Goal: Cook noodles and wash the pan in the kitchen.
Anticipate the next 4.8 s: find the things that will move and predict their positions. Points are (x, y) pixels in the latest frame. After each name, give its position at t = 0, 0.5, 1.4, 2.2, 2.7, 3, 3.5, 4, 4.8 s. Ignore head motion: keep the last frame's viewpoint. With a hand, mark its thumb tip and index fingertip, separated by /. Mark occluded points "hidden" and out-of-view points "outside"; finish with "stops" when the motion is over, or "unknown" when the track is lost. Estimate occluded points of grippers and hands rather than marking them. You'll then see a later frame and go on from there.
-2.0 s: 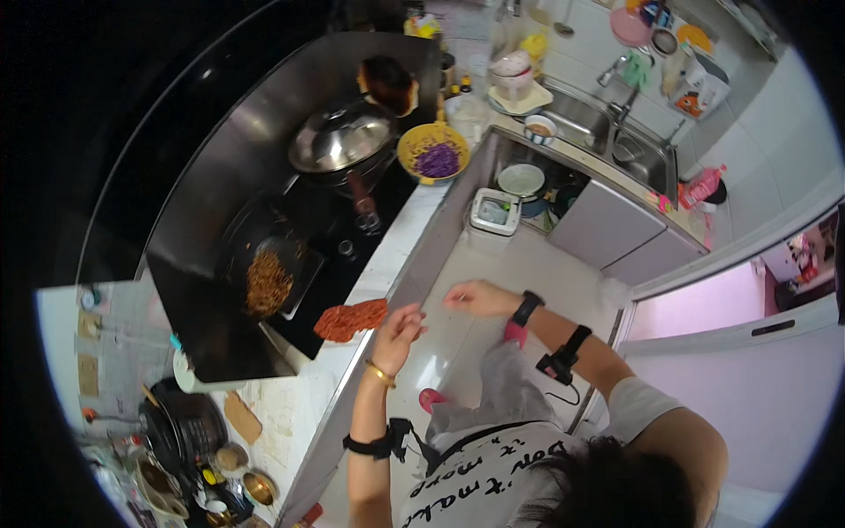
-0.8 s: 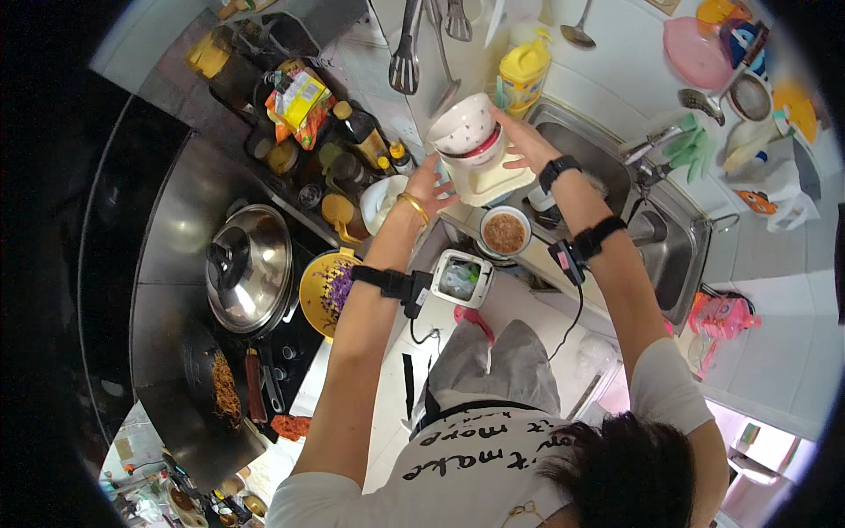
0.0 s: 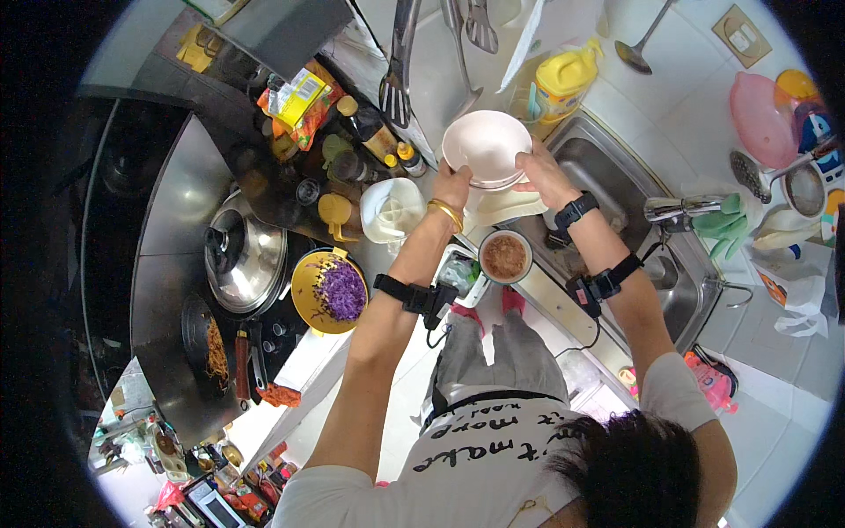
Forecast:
stack of patterned white bowls: (487, 149) (536, 143) (593, 209) (398, 250) (429, 224) (438, 230) (434, 229) (411, 250) (398, 261)
translucent plastic measuring cup: hidden (487, 156) (487, 156) (535, 163) (601, 255) (633, 264) (665, 277) stops
cream rectangular plate: (504, 205) (504, 205) (504, 205) (504, 205) (504, 205) (504, 205) (504, 205) (505, 177) (565, 199)
round blue-rimmed plate: (455, 188) (455, 188) (455, 188) (455, 188) (455, 188) (455, 188) (455, 188) (457, 186) (541, 196)
left hand: (468, 169)/(465, 156) (527, 169)/(492, 127) (588, 211)/(549, 180) (392, 294)/(391, 259) (419, 271)/(424, 237) (426, 277)/(429, 238) (424, 275)/(426, 239) (402, 296)/(405, 262) (391, 306)/(389, 273)
right hand: (518, 160)/(517, 138) (551, 164)/(555, 148) (594, 225)/(592, 208) (553, 187)/(546, 178) (608, 274)/(591, 270) (642, 286)/(645, 277) (666, 295)/(662, 294) (536, 189)/(537, 192) (572, 232)/(563, 230)

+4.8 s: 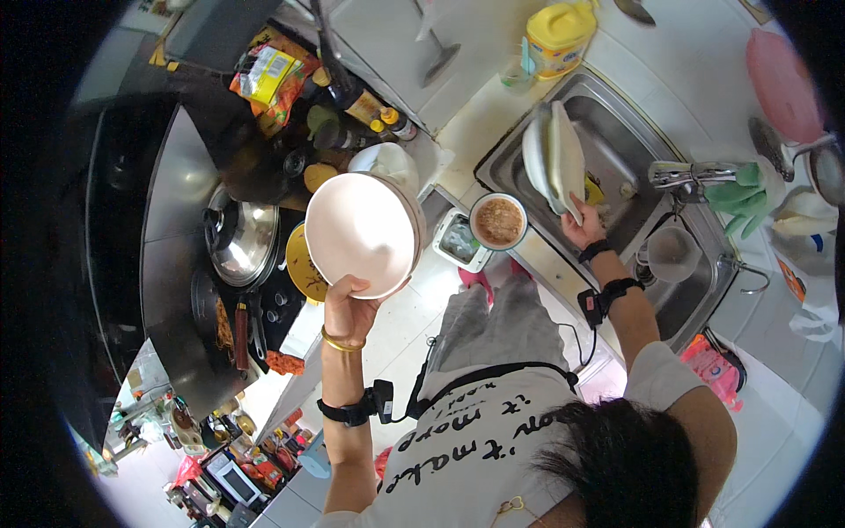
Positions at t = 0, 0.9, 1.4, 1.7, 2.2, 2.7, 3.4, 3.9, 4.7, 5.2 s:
stack of patterned white bowls: (364, 235) (398, 219) (364, 302) (339, 403) (345, 493) (308, 491) (254, 459) (246, 450) (255, 421) (253, 418)
cream rectangular plate: (565, 161) (592, 187) (506, 187) (384, 271) (292, 392) (263, 410) (254, 412) (255, 417) (249, 386) (248, 387)
round blue-rimmed plate: (539, 158) (554, 180) (453, 225) (350, 329) (292, 424) (265, 434) (249, 434) (246, 432) stops
left hand: (362, 281)/(366, 245) (398, 267)/(401, 230) (370, 347)/(360, 315) (352, 438)/(338, 413) (356, 508)/(346, 498) (313, 503)/(308, 494) (258, 476)/(256, 465) (248, 467)/(246, 455) (254, 440)/(254, 427) (251, 436)/(250, 422)
right hand: (575, 197)/(565, 194) (602, 217)/(592, 212) (546, 200)/(540, 186) (429, 270)/(421, 251) (308, 386)/(308, 376) (270, 404)/(271, 395) (264, 407)/(269, 401) (269, 413)/(280, 410) (268, 385)/(276, 389) (247, 434)/(240, 430)

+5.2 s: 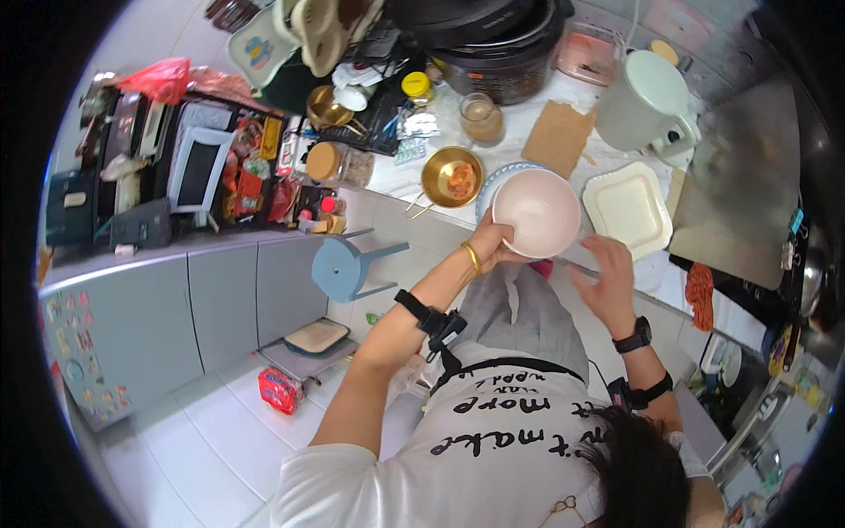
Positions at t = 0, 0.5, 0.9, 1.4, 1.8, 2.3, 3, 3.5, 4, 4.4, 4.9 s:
stack of patterned white bowls: (536, 213) (359, 148) (302, 103) (341, 103) stops
round blue-rimmed plate: (499, 185) (499, 185) (499, 185) (499, 185) (499, 185) (499, 185) (514, 200) (527, 209) (302, 114) (227, 38) (254, 34)
empty small gold pot: (329, 106) (329, 106) (329, 106) (329, 106) (344, 116) (345, 112) (350, 115) (348, 117) (325, 113) stops
left hand: (516, 237)/(518, 205) (329, 150)/(349, 151) (288, 88)/(309, 96) (345, 91)/(355, 81) (336, 123)/(325, 107) (348, 99)/(335, 95) (332, 95)/(330, 90) (339, 101)/(334, 87) (300, 98)/(294, 77) (241, 65)/(222, 53) (248, 16)/outside
right hand: (578, 260)/(590, 244) (359, 198)/(363, 183) (318, 111)/(327, 101) (356, 103)/(372, 91) (361, 106)/(376, 96) (358, 104)/(374, 96) (482, 227)/(503, 207) (520, 241)/(523, 229) (299, 179)/(296, 159) (234, 60)/(245, 47) (263, 56)/(279, 45)

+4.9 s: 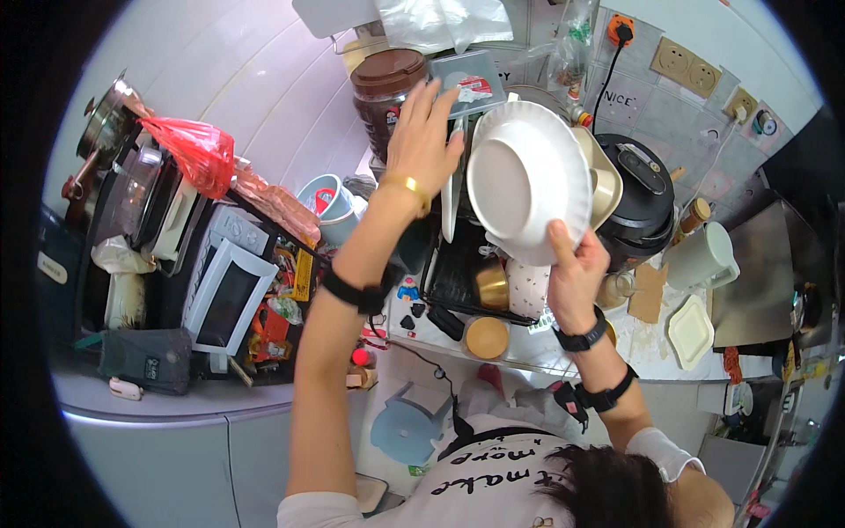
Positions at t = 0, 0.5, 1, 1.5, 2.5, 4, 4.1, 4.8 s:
round blue-rimmed plate: (528, 182) (632, 214) (616, 160) (548, 119) (535, 139) stops
clear plastic food container: (467, 83) (479, 74) (453, 36) (342, 190) (423, 284) (417, 440) (421, 438) (435, 395)
white container lid with red label: (510, 240) (510, 240) (510, 240) (510, 240) hidden (482, 225) (483, 222) (422, 319)
left hand: (458, 132)/(454, 90) (460, 103)/(486, 47) (475, 74)/outside (378, 227)/(260, 178) (391, 319)/(367, 283) (422, 467)/(410, 452) (425, 468)/(411, 454) (425, 419)/(417, 408)
right hand: (555, 226)/(552, 213) (651, 282)/(646, 259) (644, 188)/(635, 172) (559, 90)/(562, 92) (553, 111)/(554, 124) (452, 249)/(467, 242) (450, 247)/(467, 236) (464, 324)/(455, 322)

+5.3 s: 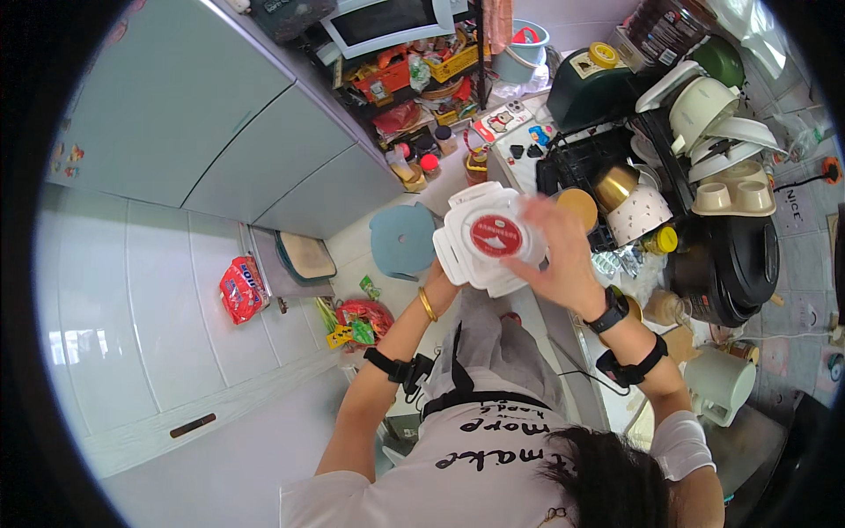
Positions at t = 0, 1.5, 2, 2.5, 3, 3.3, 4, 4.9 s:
clear plastic food container: (465, 259) (400, 240) (389, 245) (398, 232) stops
white container lid with red label: (491, 238) (401, 234) (390, 243) (398, 232) stops
gold saucepan with food: (629, 309) (629, 309) (629, 309) (629, 309) (629, 309) (618, 320) (638, 362) (640, 366)
left hand: (471, 259)/(469, 235) (389, 244)/(381, 229) (381, 247)/(377, 231) (385, 220)/(368, 197) (435, 204)/(415, 170) (496, 252)/(486, 205) (584, 300)/(588, 264) (628, 193)/(613, 152)
right hand: (511, 272)/(518, 222) (409, 242)/(435, 226) (400, 249)/(424, 239) (491, 292)/(495, 274) (577, 344)/(573, 347) (578, 323)/(578, 319) (602, 380)/(600, 373) (633, 203)/(635, 210)

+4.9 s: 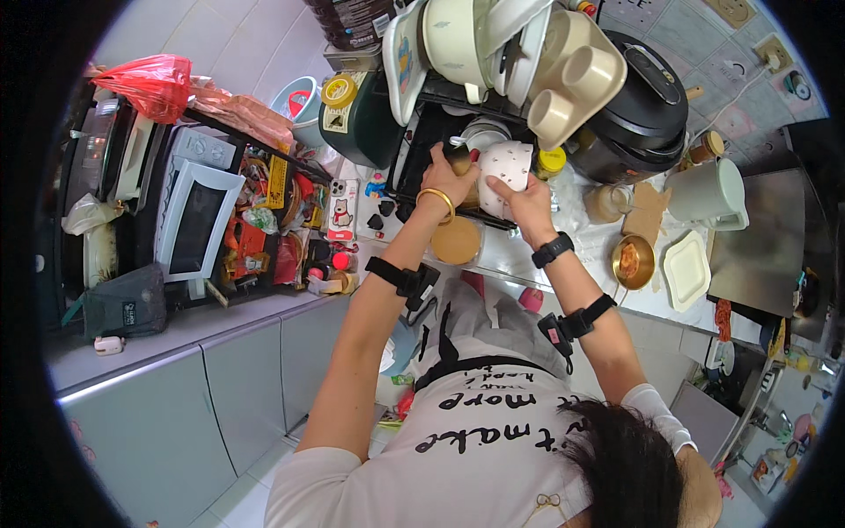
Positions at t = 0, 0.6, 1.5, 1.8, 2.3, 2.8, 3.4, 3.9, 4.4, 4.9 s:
stack of patterned white bowls: (504, 178) (494, 172) (487, 170) (475, 168) (492, 172) (507, 181) stops
empty small gold pot: (458, 161) (442, 155) (429, 170) (429, 170) (429, 170) (467, 166) (476, 170) (460, 177) (464, 179) (454, 183)
left hand: (481, 168)/(437, 144) (450, 148)/(429, 119) (455, 134)/(450, 133) (427, 124)/(413, 125) (455, 137)/(432, 143) (459, 166)/(462, 143) (481, 173)/(458, 143) (463, 180)/(444, 157) (453, 174)/(438, 154) (413, 171)/(388, 142)
right hand: (491, 178)/(500, 174) (496, 178)/(500, 169) (498, 190)/(500, 179) (478, 181)/(481, 172) (500, 176)/(502, 169) (511, 189)/(525, 170) (518, 208)/(544, 192) (552, 247)/(557, 230) (572, 260)/(568, 251) (666, 304)/(666, 305)

